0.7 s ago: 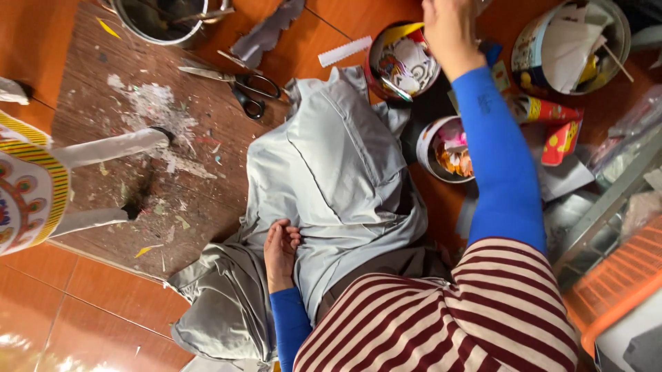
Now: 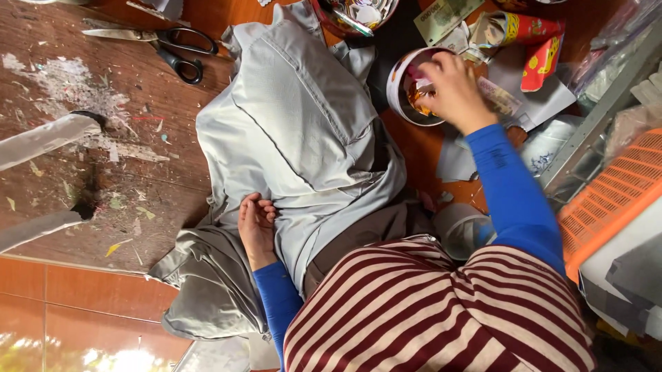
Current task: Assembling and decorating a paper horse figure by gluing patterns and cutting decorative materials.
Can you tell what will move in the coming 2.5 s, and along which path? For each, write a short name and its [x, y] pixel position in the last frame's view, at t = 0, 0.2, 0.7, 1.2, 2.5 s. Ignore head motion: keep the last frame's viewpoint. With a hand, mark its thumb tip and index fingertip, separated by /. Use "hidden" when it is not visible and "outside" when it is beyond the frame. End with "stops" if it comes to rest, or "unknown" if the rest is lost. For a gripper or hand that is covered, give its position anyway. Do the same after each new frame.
bunch of pink, orange and white paper cutouts: [421, 89] [432, 82] [432, 79] [421, 95] [420, 101]
left hand: [248, 201]/[255, 194] [249, 201]/[257, 194] [248, 200]/[256, 193] [249, 199]/[257, 193] [263, 223]/[271, 216]
right hand: [425, 95]/[425, 66] [438, 82]/[435, 64] [439, 88]/[438, 65] [423, 76]/[426, 58] [423, 105]/[429, 96]

